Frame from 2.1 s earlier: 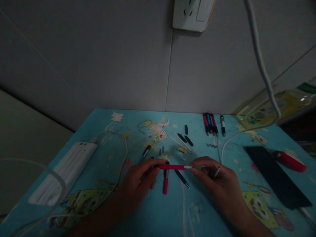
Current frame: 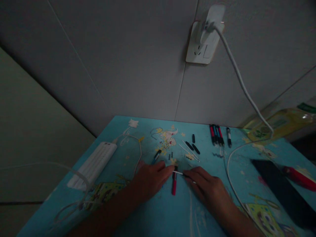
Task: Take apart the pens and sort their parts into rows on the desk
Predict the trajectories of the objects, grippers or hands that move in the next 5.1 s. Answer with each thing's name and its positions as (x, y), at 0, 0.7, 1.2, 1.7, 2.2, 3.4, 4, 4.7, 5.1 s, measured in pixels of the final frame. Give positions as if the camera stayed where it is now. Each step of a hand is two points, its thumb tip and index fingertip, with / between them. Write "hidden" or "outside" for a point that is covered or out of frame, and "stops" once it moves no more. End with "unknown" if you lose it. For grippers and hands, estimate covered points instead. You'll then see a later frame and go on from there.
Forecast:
red pen barrel: hidden hidden hidden hidden (175, 175) (169, 166) (162, 161) (170, 158) (207, 133)
black pen grip section: (187, 176) (181, 175) (176, 167) (181, 173) (182, 175) (185, 171) (177, 173) (178, 174) (208, 149)
left hand: (169, 174)/(173, 169) (169, 176)/(173, 173) (169, 171)/(172, 167) (168, 175)/(179, 169) (173, 176)/(177, 172) (165, 161)/(164, 158) (158, 152)/(155, 147) (160, 160)/(159, 148) (163, 161)/(165, 161)
right hand: (190, 182)/(182, 175) (186, 179)/(183, 167) (198, 161)/(195, 150) (190, 173)/(184, 173) (187, 175)/(185, 181) (190, 175)/(186, 177) (187, 175)/(182, 192) (182, 180)/(179, 183) (210, 158)/(206, 155)

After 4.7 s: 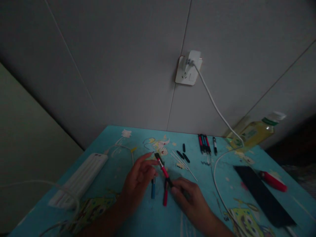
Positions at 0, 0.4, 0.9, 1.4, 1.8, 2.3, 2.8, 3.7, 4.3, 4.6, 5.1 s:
red pen barrel: (162, 166) (194, 143) (211, 142) stops
red pen barrel: (165, 194) (165, 194) (165, 194) (165, 194) (165, 194) (168, 181) (165, 185) (168, 173) (168, 171) (170, 173) (167, 178)
black pen grip section: (170, 182) (196, 157) hidden hidden hidden hidden hidden hidden hidden hidden hidden
left hand: (153, 169)/(151, 157) (155, 171)/(157, 170) (159, 177)/(164, 177) (160, 177)/(164, 177) (146, 161)/(149, 158) (158, 177)/(160, 176) (164, 180)/(164, 178) (160, 174)/(160, 174) (159, 173)/(160, 171) (161, 175)/(162, 173) (164, 185)/(168, 179)
right hand: (173, 188)/(171, 192) (198, 165)/(195, 163) (216, 153)/(213, 156) (216, 149)/(214, 152) (181, 176)/(178, 173) (168, 196)/(168, 195) (169, 193)/(167, 196) (184, 174)/(181, 173) (185, 173)/(181, 171) (184, 175)/(180, 172) (184, 180)/(176, 172)

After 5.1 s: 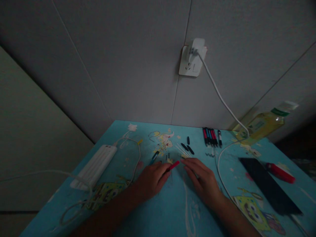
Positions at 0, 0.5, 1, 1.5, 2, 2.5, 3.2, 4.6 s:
red pen barrel: (172, 167) (162, 156) (169, 164) (171, 166) (173, 169) (175, 171) hidden hidden
white ink refill: hidden hidden hidden (193, 158) (189, 161) (185, 168) (181, 177) hidden
left hand: (169, 173)/(173, 169) (164, 164)/(167, 156) (166, 172)/(173, 159) (168, 179)/(179, 170) (173, 185)/(173, 182) (172, 178)/(175, 173) (170, 180)/(169, 180) (164, 169)/(164, 171)
right hand: (188, 169)/(181, 161) (196, 163)/(196, 165) (198, 162)/(199, 168) (199, 161)/(198, 164) (189, 165)/(186, 166) (182, 172)/(182, 170) (178, 180)/(176, 179) (187, 161)/(184, 157)

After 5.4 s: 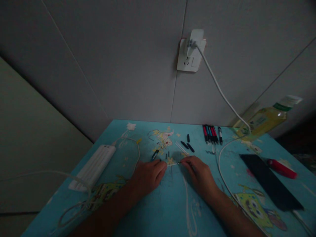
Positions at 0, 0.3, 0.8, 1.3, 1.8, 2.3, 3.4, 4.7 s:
black pen grip section: (191, 147) (191, 147) (191, 147) (191, 147) (191, 147) (189, 150) (180, 161) (171, 172)
left hand: (165, 169)/(164, 170) (164, 169)/(164, 170) (165, 169)/(163, 171) (166, 170)/(165, 173) (166, 170)/(165, 172) (163, 165)/(165, 166) (165, 167)/(166, 167) (170, 176)/(169, 171)
right hand: (184, 164)/(181, 164) (183, 165)/(180, 165) (184, 165)/(181, 165) (181, 168)/(178, 165) (192, 154)/(191, 149) (196, 153)/(194, 150) (189, 163)/(183, 160) (179, 174)/(176, 174)

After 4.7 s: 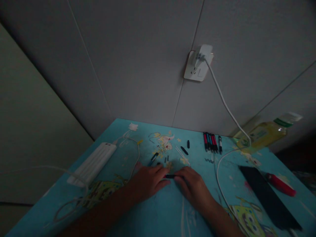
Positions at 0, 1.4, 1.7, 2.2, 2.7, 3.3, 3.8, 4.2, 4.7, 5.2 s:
red pen barrel: hidden hidden hidden hidden hidden hidden (163, 159) (159, 161) (163, 168) (163, 169)
black pen grip section: (170, 176) (171, 175) (170, 172) (170, 171) (173, 174) (173, 174) (177, 169) (165, 181) (164, 189) (165, 185)
left hand: (168, 181)/(167, 175) (167, 178)/(166, 175) (166, 176)/(166, 173) (166, 175)/(165, 172) (166, 177)/(168, 173) (167, 176)/(168, 172) (159, 162)/(157, 147) (161, 158)/(157, 148) (165, 166)/(164, 153) (164, 166)/(163, 155)
right hand: (177, 179)/(174, 179) (193, 165)/(191, 165) (208, 161)/(208, 158) (184, 170)/(181, 169) (178, 174)/(176, 180) (179, 173)/(179, 182) (183, 167)/(178, 181) (170, 184)/(171, 196) (165, 192)/(166, 197) (165, 189)/(167, 197)

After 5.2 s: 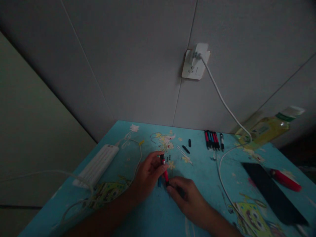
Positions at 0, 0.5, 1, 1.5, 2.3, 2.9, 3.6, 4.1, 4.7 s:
red pen barrel: (164, 168) (166, 164) (163, 163) (167, 158) (207, 135) (209, 136) (210, 134) (208, 136) (208, 136)
black pen grip section: (167, 184) (170, 182) (168, 180) (175, 171) hidden hidden hidden hidden hidden
blue pen barrel: (159, 182) (159, 182) (159, 182) (159, 182) (159, 182) (159, 182) (159, 182) (160, 170) (166, 170)
left hand: (165, 165)/(164, 154) (167, 167)/(161, 148) (166, 164)/(161, 150) (162, 161)/(152, 143) (163, 166)/(164, 157) (164, 166)/(165, 159) (159, 158)/(161, 155) (156, 160)/(156, 160) (158, 156)/(158, 154)
right hand: (168, 188)/(170, 196) (171, 184)/(170, 192) (168, 188)/(170, 193) (178, 175)/(175, 174) (208, 143)/(208, 144) (208, 144)/(210, 142) (210, 140)/(210, 138) (159, 180)/(159, 173) (174, 181)/(169, 170)

